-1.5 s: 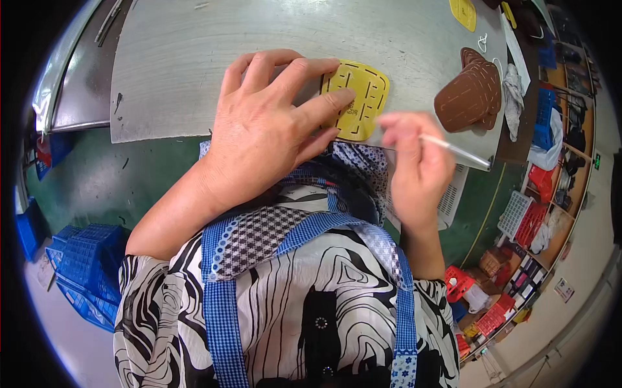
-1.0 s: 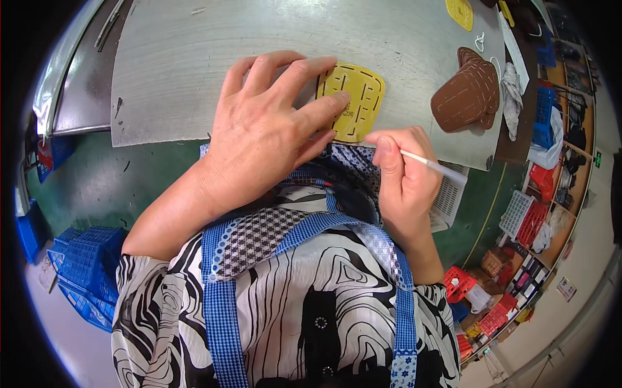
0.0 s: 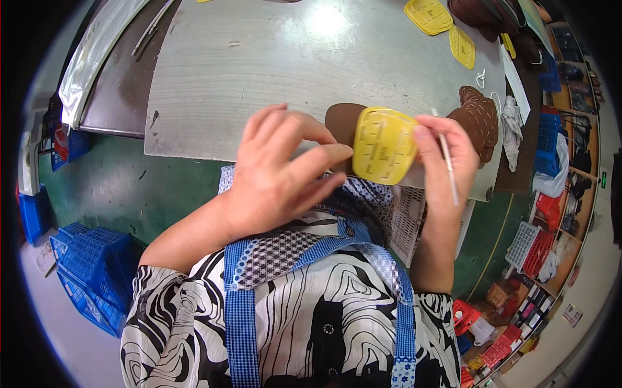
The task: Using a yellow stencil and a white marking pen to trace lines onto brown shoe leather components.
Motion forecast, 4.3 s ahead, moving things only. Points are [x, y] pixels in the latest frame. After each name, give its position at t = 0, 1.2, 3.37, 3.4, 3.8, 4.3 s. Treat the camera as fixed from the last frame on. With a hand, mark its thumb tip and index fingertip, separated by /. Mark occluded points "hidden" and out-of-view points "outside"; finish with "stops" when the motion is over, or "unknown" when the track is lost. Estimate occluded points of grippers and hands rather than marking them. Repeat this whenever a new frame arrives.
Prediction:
yellow slotted stencil: [385, 145] [356, 140] stops
white marking pen: [446, 157] [413, 120] [421, 154] [419, 144] [395, 191] [420, 153]
left hand: [329, 180]/[346, 148] [328, 168]/[339, 143] [329, 163]/[332, 123] [329, 163]/[332, 123] [330, 164]/[333, 123] [324, 163]/[350, 133]
right hand: [415, 129]/[417, 120] [391, 109]/[377, 117] [371, 137]/[367, 143] [378, 127]/[372, 133] [356, 174]/[359, 178] [383, 137]/[380, 142]

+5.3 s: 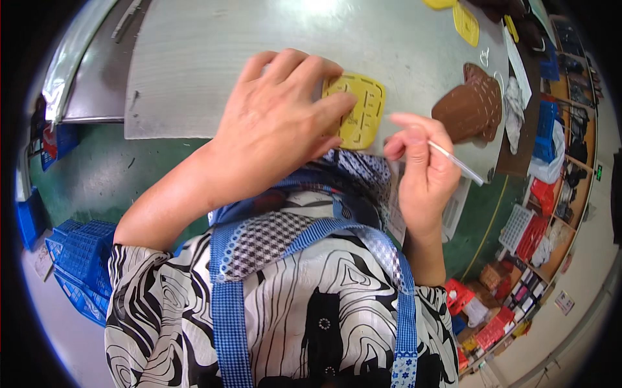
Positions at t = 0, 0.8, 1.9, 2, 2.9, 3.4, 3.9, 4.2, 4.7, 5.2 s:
yellow slotted stencil: [354, 111] [413, 116] [350, 100] stops
white marking pen: [444, 153] [470, 130] [427, 85] [439, 76] [434, 99] [398, 81] [417, 106] [401, 109] [424, 86] [450, 125]
left hand: [318, 128]/[354, 88] [338, 181]/[358, 127] [320, 131]/[328, 98] [319, 132]/[328, 101] [321, 127]/[323, 93] [323, 126]/[324, 89] [324, 127]/[322, 90] [323, 126]/[322, 90] [322, 125]/[351, 95] [319, 125]/[343, 95]
right hand: [397, 135]/[391, 119] [447, 104]/[447, 97] [392, 61]/[398, 51] [390, 66]/[378, 67] [397, 77]/[386, 85] [351, 70]/[353, 73] [367, 95]/[362, 101] [360, 96]/[360, 101] [390, 71]/[380, 79] [407, 104]/[392, 106]

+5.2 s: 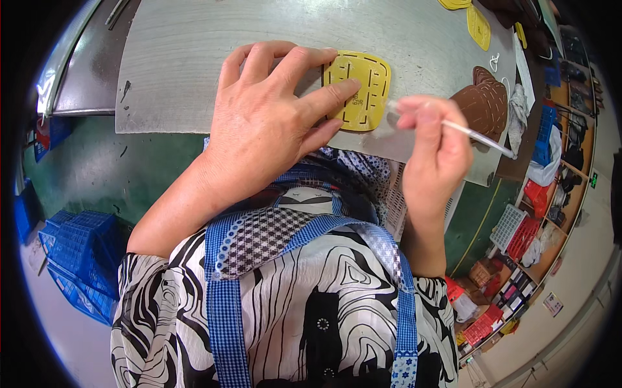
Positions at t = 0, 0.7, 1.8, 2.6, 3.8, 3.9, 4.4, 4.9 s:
yellow slotted stencil: [357, 91] [364, 90] [359, 106] [355, 102] stops
white marking pen: [461, 128] [458, 128] [424, 116] [446, 93] [435, 95] [448, 105] [403, 117] [411, 100]
left hand: [323, 117]/[351, 87] [323, 112]/[363, 65] [324, 132]/[340, 92] [320, 129]/[337, 103] [320, 126]/[336, 103] [321, 127]/[336, 102] [322, 124]/[330, 83] [324, 126]/[329, 82]
right hand: [419, 103]/[402, 102] [413, 105]/[400, 96] [387, 82]/[392, 80] [403, 71]/[379, 81] [405, 78]/[393, 86] [418, 84]/[403, 92] [351, 99]/[355, 103] [364, 81]/[365, 85]

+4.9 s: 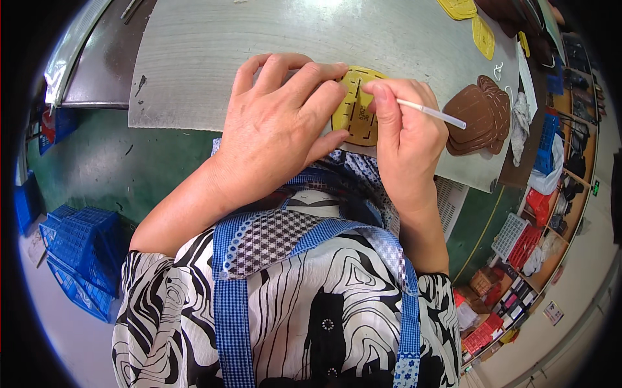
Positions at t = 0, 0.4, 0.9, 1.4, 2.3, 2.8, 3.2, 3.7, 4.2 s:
yellow slotted stencil: [361, 106] [364, 105] [363, 106] [360, 108] [487, 129] [376, 108] [378, 112] [371, 110] [373, 108]
white marking pen: [416, 107] [450, 133] [418, 168] [433, 138] [506, 174] [441, 119] [441, 124] [428, 124] [469, 106]
brown leather piece: hidden hidden hidden hidden outside [343, 72] [351, 79] [347, 85] hidden
left hand: [332, 131]/[338, 88] [328, 128]/[348, 91] [327, 129]/[361, 104] [324, 130]/[356, 104] [299, 49]/outside [324, 136]/[337, 98] [329, 130]/[352, 104] [337, 138]/[359, 100] [337, 133]/[353, 105]
right hand: [372, 88]/[372, 92] [398, 115]/[381, 121] [381, 145]/[378, 149] [394, 116]/[390, 120] [511, 141]/[512, 137] [402, 83]/[403, 76] [408, 92]/[408, 87] [399, 89]/[405, 88] [433, 79]/[419, 71]

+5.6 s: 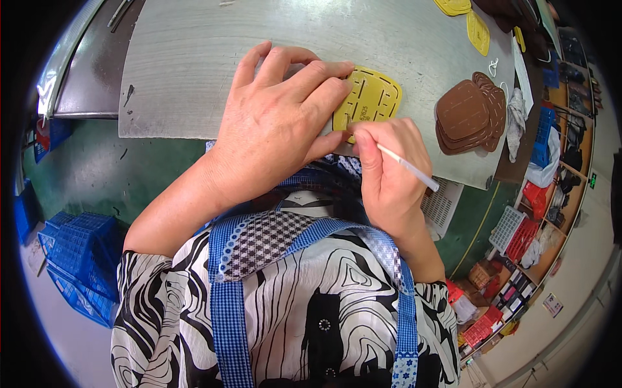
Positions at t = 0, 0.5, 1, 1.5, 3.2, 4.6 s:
yellow slotted stencil: [367, 103] [365, 103] [366, 105] [368, 106] [459, 99] [358, 97]
white marking pen: [397, 158] [416, 129] [442, 109] [449, 125] [491, 142] [417, 90]
left hand: [329, 128]/[342, 87] [329, 132]/[343, 85] [328, 128]/[364, 101] [329, 128]/[365, 102] outside [331, 125]/[344, 81]
right hand: [356, 133]/[359, 133] [369, 111]/[371, 117] [409, 90]/[398, 97] [419, 102]/[406, 103] [480, 108]/[486, 109] [388, 64]/[403, 48]

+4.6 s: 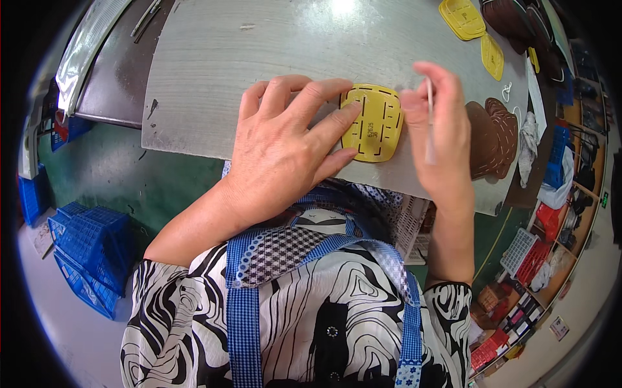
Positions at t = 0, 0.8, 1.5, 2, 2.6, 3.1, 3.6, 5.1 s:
white marking pen: [430, 116] [452, 130] [421, 104] [421, 148] [422, 171] [435, 160] [449, 118] [439, 145]
left hand: [345, 149]/[359, 106] [341, 145]/[359, 120] [343, 147]/[353, 103] [343, 145]/[346, 105] [343, 147]/[346, 105] [341, 141]/[367, 115] [340, 144]/[369, 117] [331, 150]/[354, 125]
right hand: [402, 91]/[417, 74] [425, 112]/[415, 119] [383, 89]/[381, 98] [381, 133]/[378, 140] [387, 153]/[383, 160] [397, 142]/[394, 148] [419, 101]/[409, 109] [405, 113]/[409, 111]

